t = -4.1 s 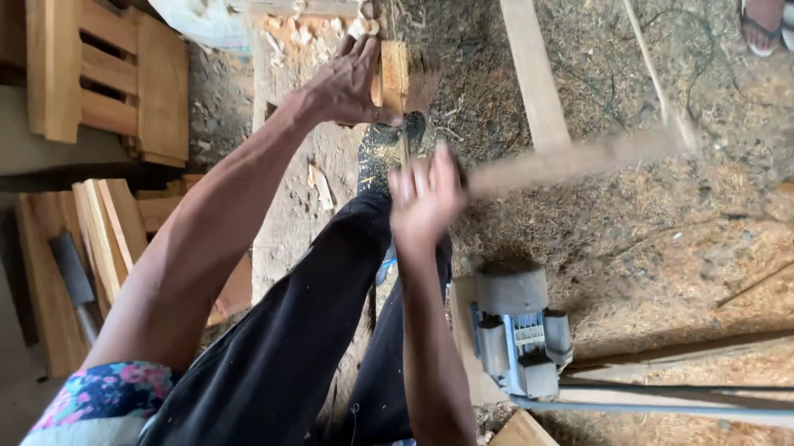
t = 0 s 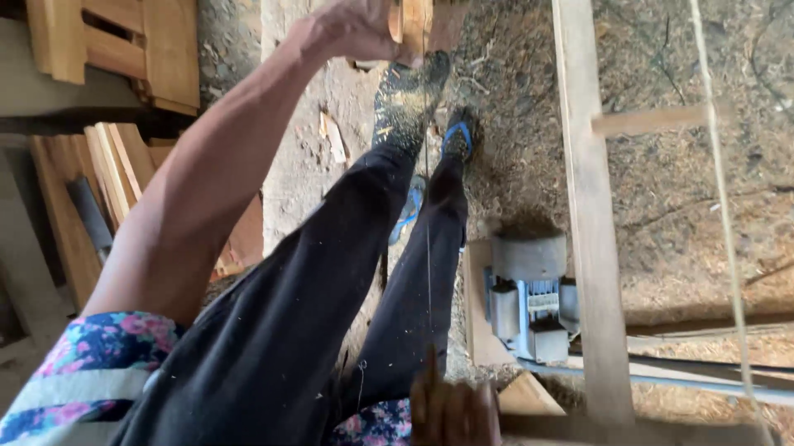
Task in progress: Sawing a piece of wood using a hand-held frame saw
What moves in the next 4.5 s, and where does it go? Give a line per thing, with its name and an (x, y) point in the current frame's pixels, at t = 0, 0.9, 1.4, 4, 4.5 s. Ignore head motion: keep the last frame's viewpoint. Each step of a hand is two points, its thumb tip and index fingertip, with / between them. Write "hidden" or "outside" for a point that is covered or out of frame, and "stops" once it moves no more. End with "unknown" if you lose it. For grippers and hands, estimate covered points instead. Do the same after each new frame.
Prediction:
wooden frame saw: (587, 186) (601, 79) (592, 95) (591, 259) (579, 252)
short piece of wood: (413, 27) (417, 17) (418, 24) (425, 116) (407, 85)
left hand: (422, 66)/(422, 6) (430, 75)/outside (430, 73)/outside (428, 93)/(454, 51) (411, 68)/(424, 50)
right hand: (439, 364)/(435, 365) (478, 169)/(463, 219) (480, 176)/(466, 216) (540, 327)/(542, 355) (532, 316)/(531, 344)

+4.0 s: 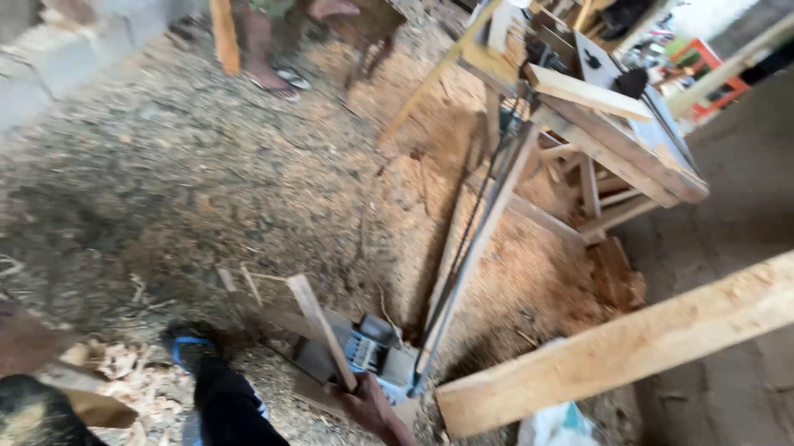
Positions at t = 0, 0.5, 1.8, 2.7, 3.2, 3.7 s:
wooden frame saw: (295, 325) (289, 328) (278, 345) (137, 320) (147, 329) (81, 324)
short piece of wood: (81, 399) (42, 398) outside outside outside outside
left hand: (60, 385)/(43, 343) (26, 386)/(23, 365) outside (2, 404)/outside (6, 402)/outside (0, 396)/outside
right hand: (327, 389)/(349, 398) (320, 389)/(342, 402) (301, 417)/(322, 430) outside outside outside

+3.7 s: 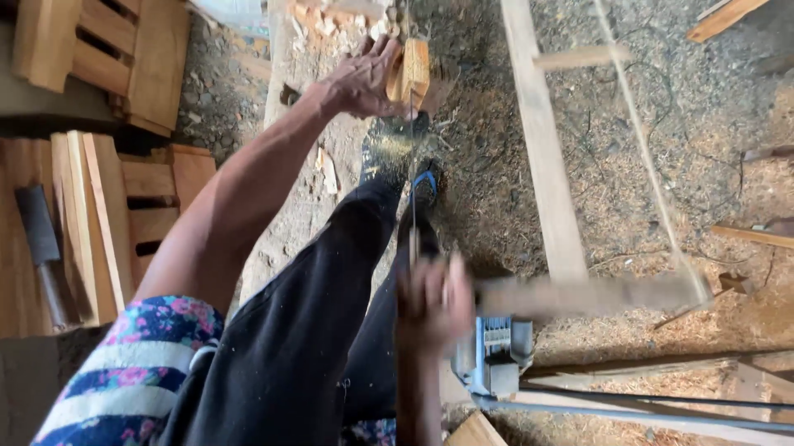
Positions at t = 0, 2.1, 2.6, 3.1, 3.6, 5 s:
wooden frame saw: (543, 149) (540, 129) (547, 167) (544, 188) (547, 203) (592, 147)
left hand: (411, 115)/(400, 33) (405, 115)/(399, 34) (411, 118)/(400, 33) (410, 115)/(401, 37) (402, 125)/(397, 40) (410, 51)/(405, 45)
right hand: (460, 271)/(445, 306) (467, 246)/(455, 284) (477, 303)/(458, 346) (466, 336)/(444, 382) (458, 379)/(457, 406) (493, 321)/(487, 362)

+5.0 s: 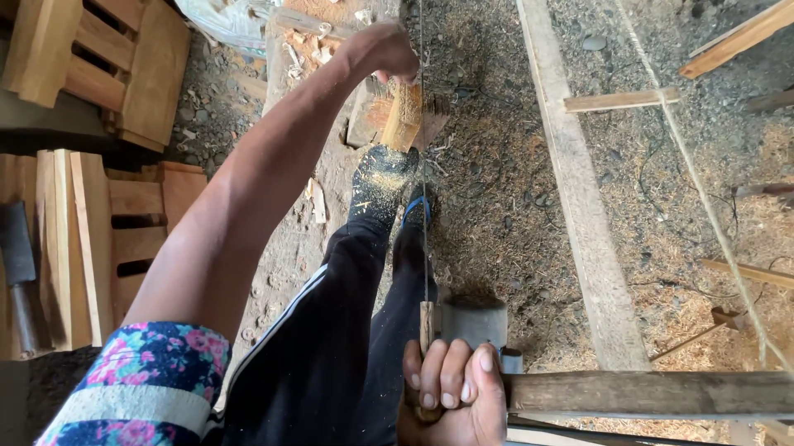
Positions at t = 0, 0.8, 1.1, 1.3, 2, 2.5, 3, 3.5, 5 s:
wooden frame saw: (578, 186) (561, 186) (552, 172) (548, 154) (554, 171) (564, 202) (548, 101) (550, 100) (563, 234)
left hand: (408, 79)/(404, 72) (410, 80)/(414, 73) (410, 79)/(410, 69) (411, 79)/(412, 71) (408, 79)/(408, 75) (402, 73)/(396, 64) (399, 94)/(403, 70) (407, 144)/(393, 85) (414, 142)/(393, 73)
right hand: (479, 354)/(471, 397) (469, 345)/(459, 389) (461, 321)/(454, 359) (459, 293)/(450, 328) (471, 313)/(452, 354) (472, 361)/(450, 410) (459, 192)/(457, 215) (488, 202)/(477, 197) (476, 380)/(478, 359)

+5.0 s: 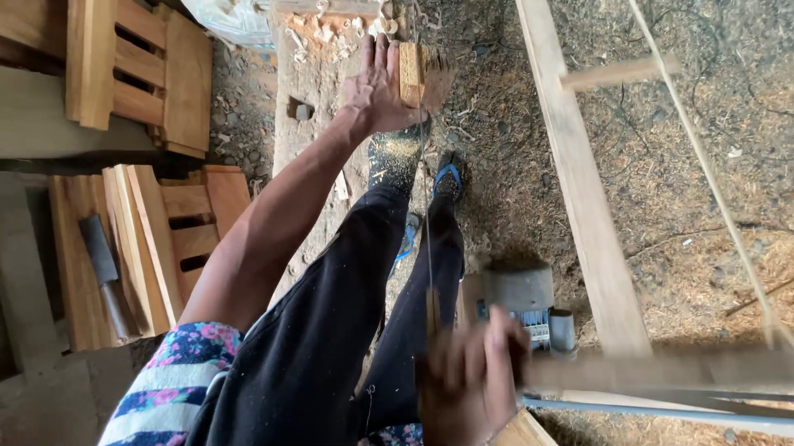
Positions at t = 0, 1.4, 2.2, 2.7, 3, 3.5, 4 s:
wooden frame saw: (577, 173) (589, 197) (577, 170) (573, 125) (575, 172) (551, 68) (567, 152)
left hand: (428, 110)/(397, 42) (424, 111)/(400, 45) (429, 113)/(406, 46) (438, 120)/(405, 48) (437, 122)/(399, 44) (435, 124)/(402, 48) (414, 114)/(400, 70)
right hand: (498, 334)/(497, 312) (510, 394)/(503, 391) (507, 318)/(494, 317) (513, 239)/(496, 206) (494, 312)/(488, 289) (470, 146)/(476, 137) (489, 266)/(482, 252)

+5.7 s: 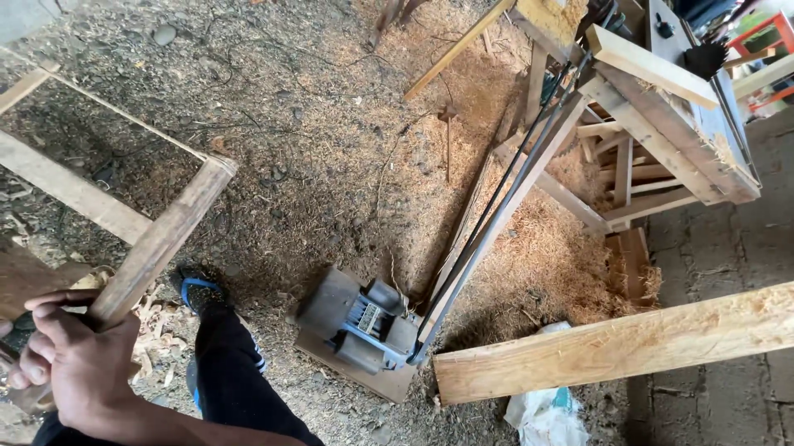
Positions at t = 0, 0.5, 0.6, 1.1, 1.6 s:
wooden frame saw: (81, 198) (76, 192) (75, 192) (48, 177) (39, 198)
right hand: (27, 305)/(32, 309) (29, 302)/(31, 307) (31, 303)/(34, 310) (46, 307)/(39, 306) (26, 330)/(22, 325)

